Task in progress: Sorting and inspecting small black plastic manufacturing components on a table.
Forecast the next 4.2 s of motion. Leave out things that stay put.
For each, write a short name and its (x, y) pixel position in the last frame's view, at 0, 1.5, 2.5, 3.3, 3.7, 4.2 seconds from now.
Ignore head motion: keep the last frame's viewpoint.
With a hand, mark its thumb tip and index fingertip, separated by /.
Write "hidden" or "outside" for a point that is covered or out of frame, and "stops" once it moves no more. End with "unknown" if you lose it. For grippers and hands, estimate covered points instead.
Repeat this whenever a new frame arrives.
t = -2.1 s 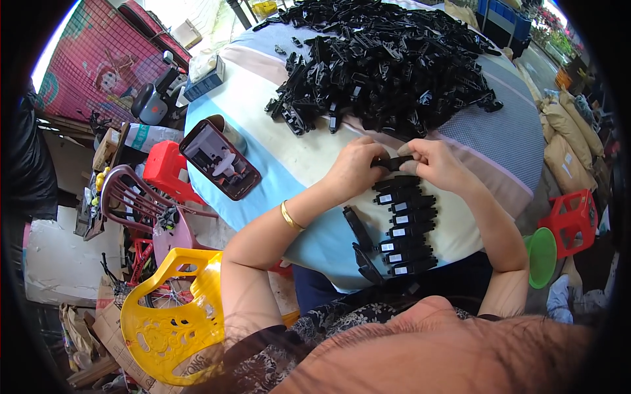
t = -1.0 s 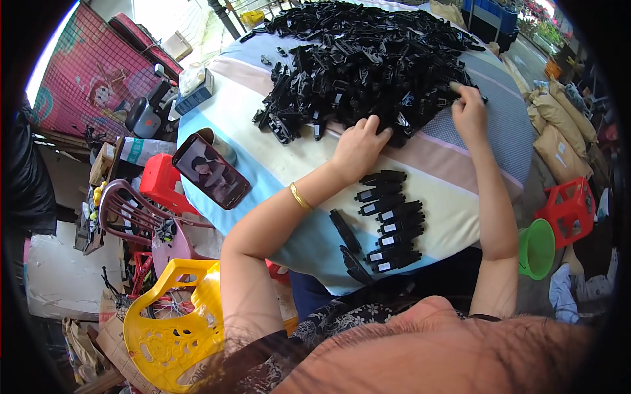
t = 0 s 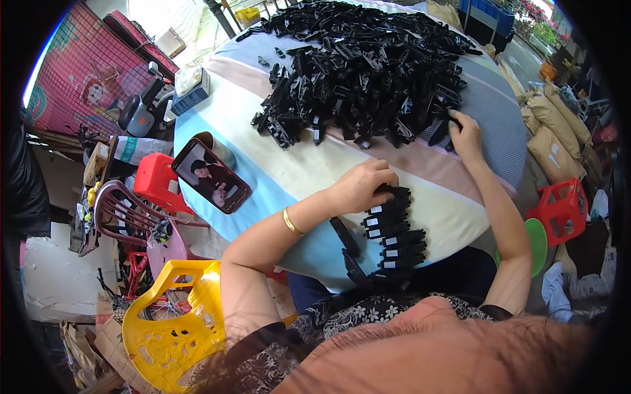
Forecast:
black plastic clip: (392, 192) (376, 181) (369, 202) stops
black plastic clip: (439, 132) (449, 148) stops
black plastic clip: hidden hidden hidden (358, 172) (360, 178) (366, 195)
left hand: (384, 197)/(390, 185) (360, 185)/(357, 174) (324, 142)/(311, 133) (343, 179)/(346, 168) (354, 187)/(351, 176) (344, 168)/(348, 154)
right hand: (450, 122)/(448, 110) (398, 184)/(399, 178) (372, 150)/(368, 143) (382, 174)/(375, 162) (381, 178)/(373, 174) (359, 141)/(343, 129)

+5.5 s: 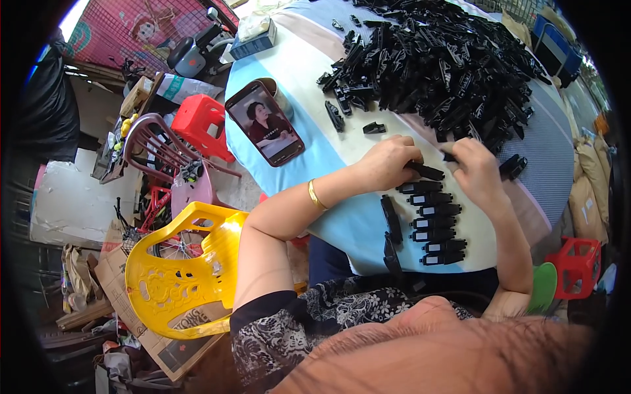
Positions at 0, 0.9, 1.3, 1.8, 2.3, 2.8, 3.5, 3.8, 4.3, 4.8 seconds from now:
black plastic clip: (425, 170) (427, 176) (421, 199) stops
black plastic clip: (334, 116) (334, 116) (339, 121) (422, 144) (404, 134) (418, 154) (417, 154) (418, 150) (429, 168) (438, 190)
small black plastic insert: (374, 128) (374, 128) (374, 128) (433, 146) (435, 159) (447, 161) (438, 176) (442, 156) (441, 167) hidden
left hand: (410, 176)/(415, 162) (412, 176)/(415, 167) (361, 133)/(341, 102) (422, 154)/(422, 134) (416, 147)/(411, 142) (417, 143)/(406, 134) (416, 160)/(418, 148) (401, 150)/(410, 136) (411, 172)/(410, 161) (421, 139)/(422, 120)
right hand: (454, 167)/(447, 155) (440, 174)/(435, 167) (426, 187)/(428, 178) (441, 158)/(430, 134) (445, 170)/(446, 158) (450, 171)/(439, 148) (444, 183)/(443, 174) (443, 168)/(443, 157) (452, 172)/(445, 164) (440, 146)/(441, 136)

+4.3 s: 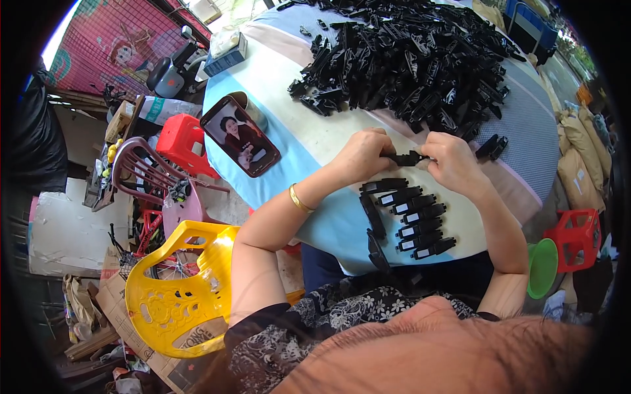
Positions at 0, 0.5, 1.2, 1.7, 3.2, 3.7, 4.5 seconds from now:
black plastic clip: (400, 158) (411, 179) (411, 179) (411, 179) (411, 179) hidden hidden
black plastic clip: hidden hidden (382, 132) (384, 143) (408, 171) (408, 171) hidden
black plastic clip: hidden hidden hidden hidden (399, 129) (407, 145) (402, 159)
left hand: (390, 166)/(388, 155) (395, 132)/(394, 113) (368, 130)/(371, 128) (385, 145)/(390, 129) (392, 145)/(398, 125) (391, 155)/(395, 143) (397, 170)/(401, 159)
right hand: (431, 161)/(422, 154) (416, 137)/(416, 127) (427, 155)/(420, 143) (431, 160)/(427, 149) (420, 106)/(420, 95) (422, 107)/(422, 101) (420, 161)/(418, 143)

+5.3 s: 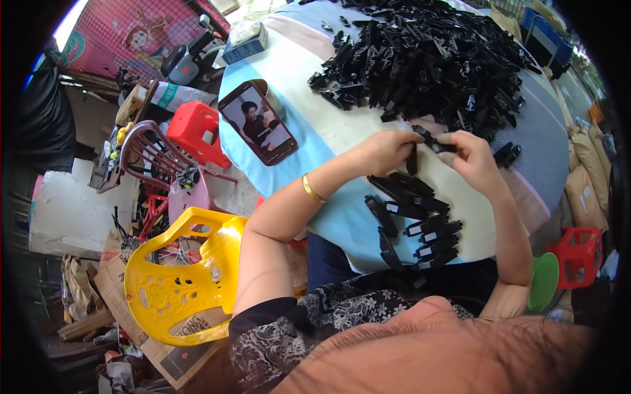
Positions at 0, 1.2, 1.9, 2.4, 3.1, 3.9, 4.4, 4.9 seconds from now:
black plastic clip: (412, 159) (415, 178) (415, 178) (415, 178) hidden hidden hidden hidden
black plastic clip: (424, 135) (432, 141) (425, 149) (423, 163) (429, 159) (425, 162) (425, 161) (423, 172)
left hand: (407, 152)/(419, 142) (417, 148)/(421, 133) (405, 152)/(410, 143) (409, 166)/(413, 158) (416, 161)/(429, 143) (412, 167)/(417, 154) (407, 165)/(410, 154) (409, 157)/(408, 143)
right hand: (443, 158)/(437, 140) (437, 128)/(440, 122) (451, 156)/(443, 143) (442, 163)/(443, 154) (434, 152)/(428, 145) (438, 158)/(433, 149) (451, 167)/(446, 158) (438, 140)/(441, 134)

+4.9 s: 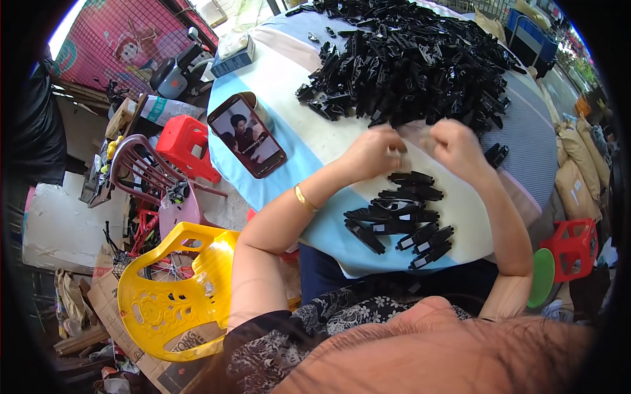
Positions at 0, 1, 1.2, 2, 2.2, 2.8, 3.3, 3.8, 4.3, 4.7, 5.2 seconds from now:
black plastic clip: hidden (392, 132) (392, 130) (410, 159) (413, 161) (411, 165) (416, 182) (416, 182) (416, 182) (416, 182) hidden
small black plastic insert: hidden (436, 146) (429, 162) (425, 152) (428, 155) hidden hidden hidden hidden hidden hidden
black plastic clip: hidden hidden hidden hidden hidden hidden (369, 126) (387, 141) (412, 157) (415, 163) (406, 176)
left hand: (396, 164)/(395, 150) (374, 147)/(373, 140) (382, 146)/(381, 128) (396, 165)/(396, 155) (395, 168)/(397, 159) (395, 171)/(399, 162) (366, 125)/(365, 117) (378, 141)/(379, 135) (394, 164)/(396, 153) (398, 167)/(399, 160) (354, 119)/(355, 103)
right hand: (424, 146)/(427, 139) (436, 160)/(429, 147) (437, 167)/(425, 153) (440, 156)/(430, 149) (443, 159)/(432, 152) (422, 168)/(421, 161) (392, 142)/(382, 128) (414, 154)/(404, 136) (431, 164)/(427, 149) (434, 164)/(426, 158) (418, 126)/(407, 117)

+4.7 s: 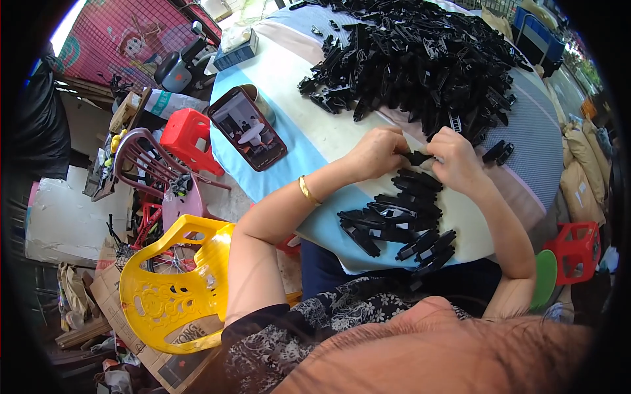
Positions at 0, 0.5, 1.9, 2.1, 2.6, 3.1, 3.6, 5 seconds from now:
black plastic clip: (416, 158) (406, 174) stops
black plastic clip: hidden hidden (408, 151) (408, 151) (412, 154) (411, 169) stops
black plastic clip: hidden hidden hidden hidden hidden hidden (396, 112) (416, 157)
left hand: (400, 162)/(402, 155) (356, 113)/(357, 97) (397, 159)/(400, 146) (393, 154)/(394, 144) (393, 159)/(393, 149) (401, 145)/(399, 123) (385, 129)/(393, 102) (401, 162)/(401, 152)
right hand: (437, 160)/(429, 153) (421, 121)/(410, 112) (431, 157)/(422, 144) (435, 157)/(428, 148) (439, 160)/(432, 154) (424, 140)/(417, 129) (421, 127)/(411, 116) (436, 162)/(426, 155)

